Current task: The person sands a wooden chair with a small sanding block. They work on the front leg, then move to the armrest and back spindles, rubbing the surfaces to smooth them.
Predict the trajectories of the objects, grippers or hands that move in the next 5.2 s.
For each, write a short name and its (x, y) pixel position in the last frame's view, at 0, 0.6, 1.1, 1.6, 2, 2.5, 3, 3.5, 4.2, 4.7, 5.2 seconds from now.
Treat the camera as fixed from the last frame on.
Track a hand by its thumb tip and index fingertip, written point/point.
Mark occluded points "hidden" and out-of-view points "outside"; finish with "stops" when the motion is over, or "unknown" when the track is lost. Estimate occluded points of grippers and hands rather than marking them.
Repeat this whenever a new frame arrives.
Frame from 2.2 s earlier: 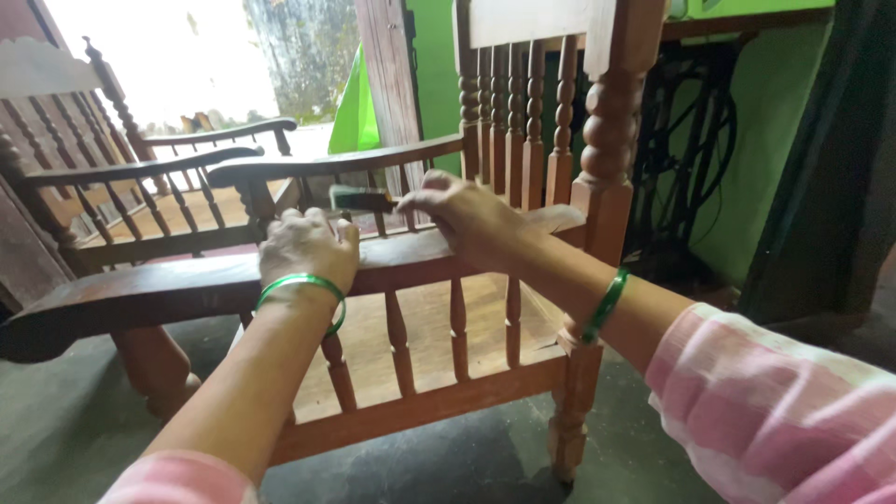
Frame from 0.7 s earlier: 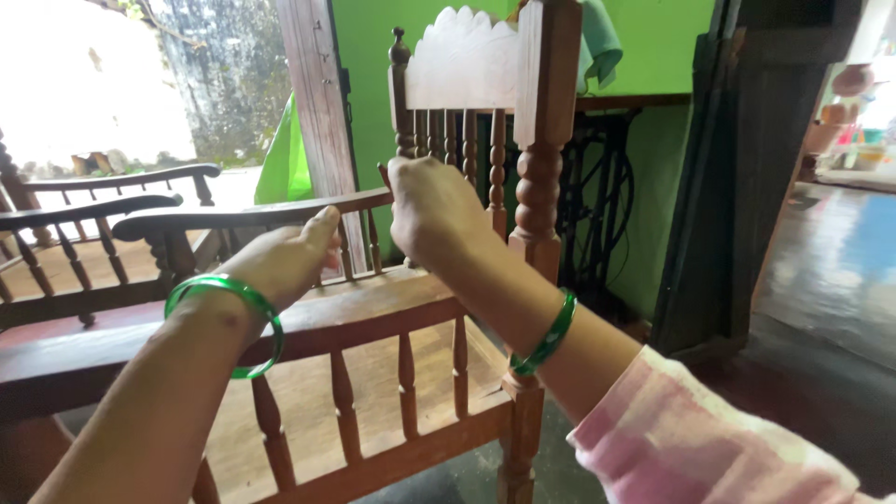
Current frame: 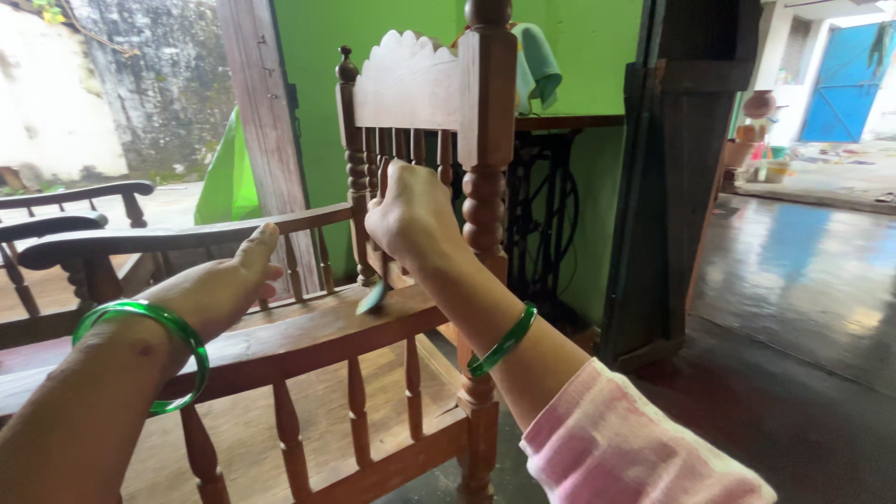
small paintbrush with wooden handle and green bristles: (382, 255) (384, 218) (376, 236) (368, 253) (366, 255) (364, 256) (314, 264) (334, 261) (361, 258) (251, 277) (353, 260)
left hand: (271, 228)/(277, 274) (301, 241)/(300, 288) (300, 245)/(300, 291) (283, 257)/(283, 300) (265, 261)/(267, 303) (250, 267)/(248, 310) (244, 260)/(247, 301) (241, 260)/(240, 300) (209, 261)/(208, 305) (162, 266)/(168, 313) (113, 288)/(113, 341)
right hand: (376, 203)/(392, 199) (386, 202)/(389, 193) (396, 205)/(394, 191) (365, 208)/(370, 208) (395, 226)/(389, 219) (368, 217)/(373, 217) (306, 222)/(318, 219) (392, 197)/(391, 191) (356, 207)/(364, 212) (254, 240)/(249, 235) (326, 207)/(333, 201)

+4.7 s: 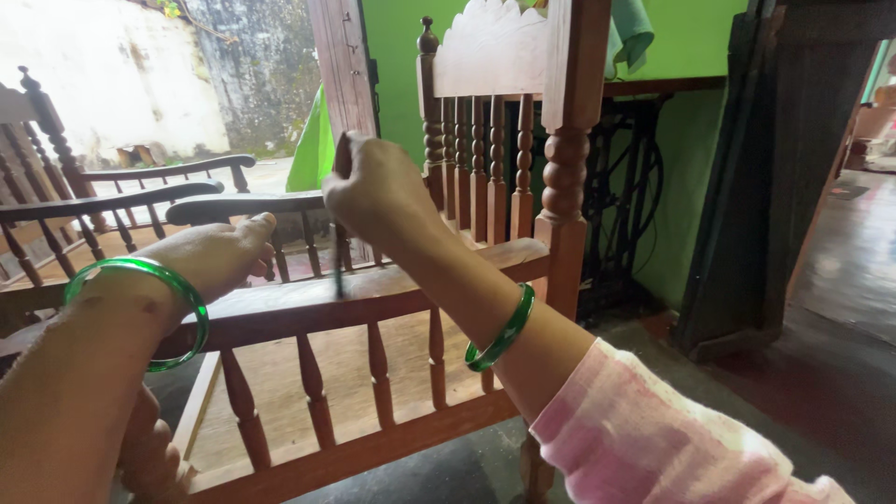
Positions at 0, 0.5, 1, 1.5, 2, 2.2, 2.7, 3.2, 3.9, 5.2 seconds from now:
small paintbrush with wooden handle and green bristles: (340, 228) (429, 217) (245, 240) (362, 206) (173, 239) (242, 226) (139, 249) (269, 232) (99, 259) (219, 236)
left hand: (267, 216)/(269, 260) (230, 233)/(228, 280) (144, 228)/(154, 282) (141, 234)/(150, 288) (5, 208)/(48, 282) (4, 223)/(47, 296) outside/(26, 309) outside/(6, 320) outside outside
right hand: (344, 194)/(339, 189) (406, 165)/(412, 159) (242, 183)/(254, 185) (345, 145)/(350, 123) (172, 184)/(183, 187) (241, 174)/(243, 178) (112, 208)/(133, 208) (242, 185)/(250, 180) (113, 196)/(116, 207) (183, 171)/(187, 166)

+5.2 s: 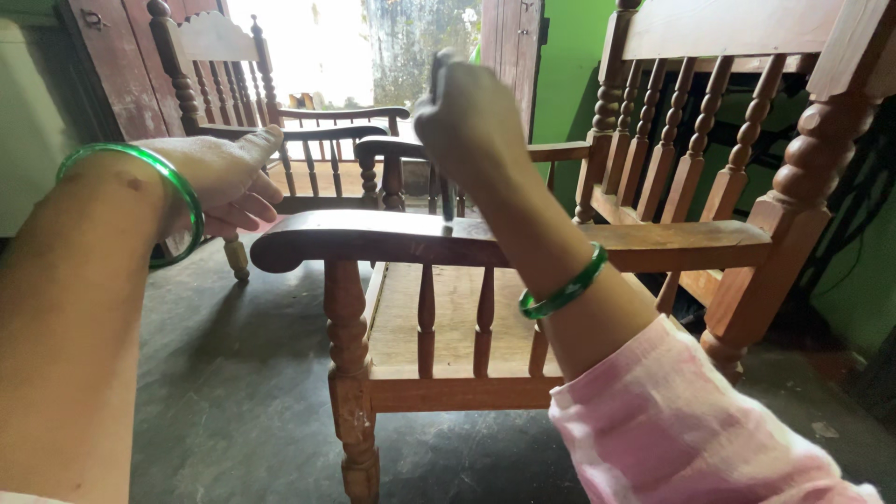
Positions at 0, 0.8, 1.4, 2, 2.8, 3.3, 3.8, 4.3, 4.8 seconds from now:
small paintbrush with wooden handle and green bristles: (444, 171) (375, 152) (299, 190) (329, 206) (409, 252) (481, 263) (624, 265) (602, 279) (663, 285)
left hand: (272, 126)/(274, 200) (263, 130)/(267, 205) (231, 101)/(254, 204) (264, 102)/(280, 201) (354, 97)/(354, 185) (436, 96)/(425, 180) (512, 138)/(487, 213) (583, 159)/(550, 224) (591, 158)/(556, 222)
right hand: (431, 106)/(435, 101) (375, 99)/(380, 106) (297, 148)/(305, 148) (319, 180)/(327, 170) (417, 260)/(408, 247) (498, 284)/(498, 269) (644, 280)/(646, 270) (624, 309)/(619, 285) (690, 319)/(682, 295)

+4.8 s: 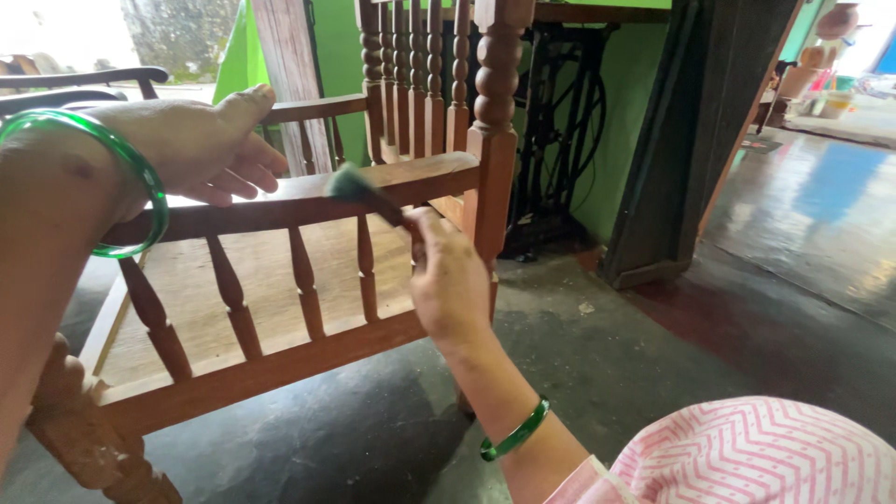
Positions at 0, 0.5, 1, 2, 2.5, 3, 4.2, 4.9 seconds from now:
small paintbrush with wooden handle and green bristles: (391, 211) (336, 241) (499, 220) (360, 257) (364, 250) (280, 263) outside (274, 227)
left hand: (267, 86)/(276, 167) (297, 105)/(294, 171) (301, 112)/(297, 176) (294, 121)/(287, 187) (247, 116)/(248, 186) (99, 115)/(117, 196) outside (225, 118)/(226, 182)
right hand: (419, 239)/(410, 218) (381, 291)/(365, 259) (480, 262)/(508, 241) (387, 298)/(387, 263) (385, 317)/(386, 281) (293, 325)/(299, 278) (36, 405)/(6, 350) (327, 217)/(294, 211)

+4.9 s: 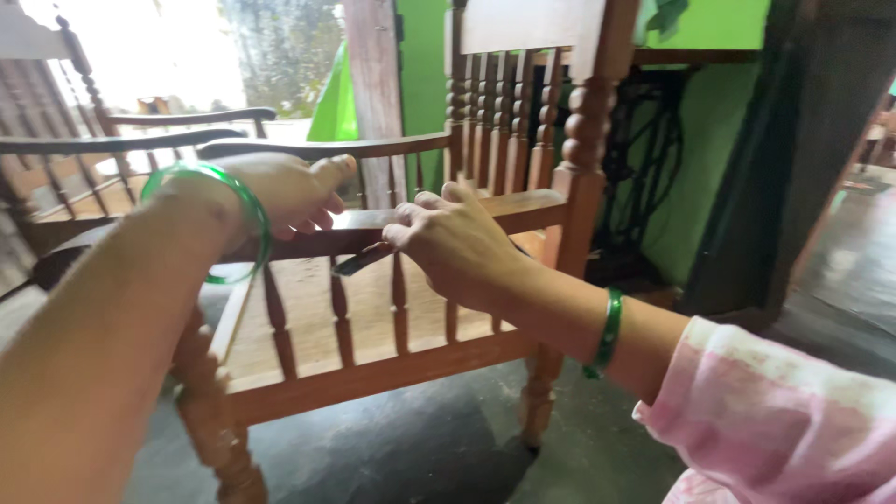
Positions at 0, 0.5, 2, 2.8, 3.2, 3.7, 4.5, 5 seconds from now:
small paintbrush with wooden handle and green bristles: (378, 253) (504, 239) (496, 265) (477, 289) (478, 291) (489, 287) (499, 289) (488, 268)
left hand: (349, 162)/(338, 213) (469, 186)/(443, 237) (481, 189)/(470, 230) (473, 191)/(465, 238) (467, 188)/(458, 236) stops
right hand: (423, 247)/(394, 240) (535, 233)/(529, 231) (510, 267)/(505, 270) (493, 289)/(499, 290) (497, 290)/(498, 292) (507, 286)/(507, 289) (521, 286)/(513, 283) (516, 276)/(512, 276)

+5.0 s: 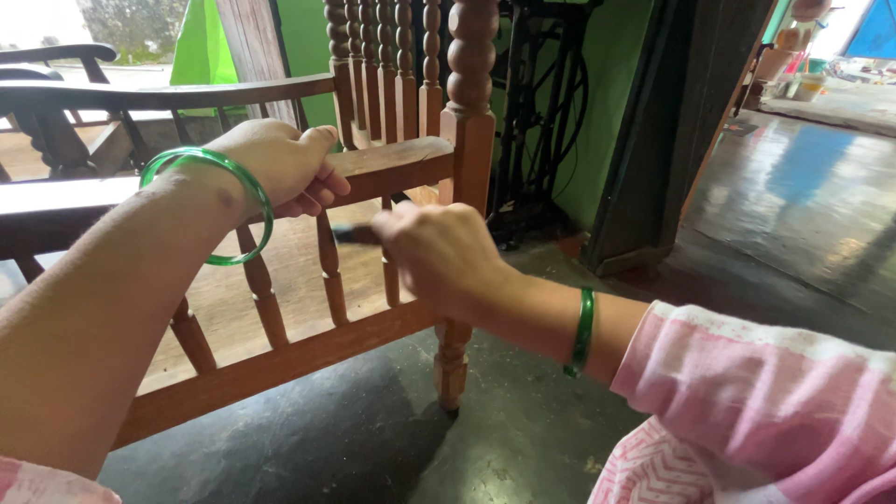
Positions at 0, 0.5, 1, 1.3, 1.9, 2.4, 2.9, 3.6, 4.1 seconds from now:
small paintbrush with wooden handle and green bristles: (372, 234) (380, 217) (384, 231) (361, 277) (375, 259) (367, 265) (373, 259) (332, 286) (339, 286)
left hand: (332, 129)/(335, 200) (329, 130)/(335, 198) (333, 142)/(334, 201) (334, 143)/(336, 202) (335, 146)/(334, 204) (338, 149)/(338, 204) (335, 152)/(336, 206) (338, 159)/(336, 210) (336, 152)/(336, 203)
right hand: (405, 241)/(402, 240) (419, 226)/(396, 215) (432, 243)/(404, 236) (391, 270)/(372, 262) (406, 255)/(389, 257) (402, 253)/(376, 254) (399, 249)/(385, 255) (362, 280)/(358, 279) (367, 321)/(373, 305)

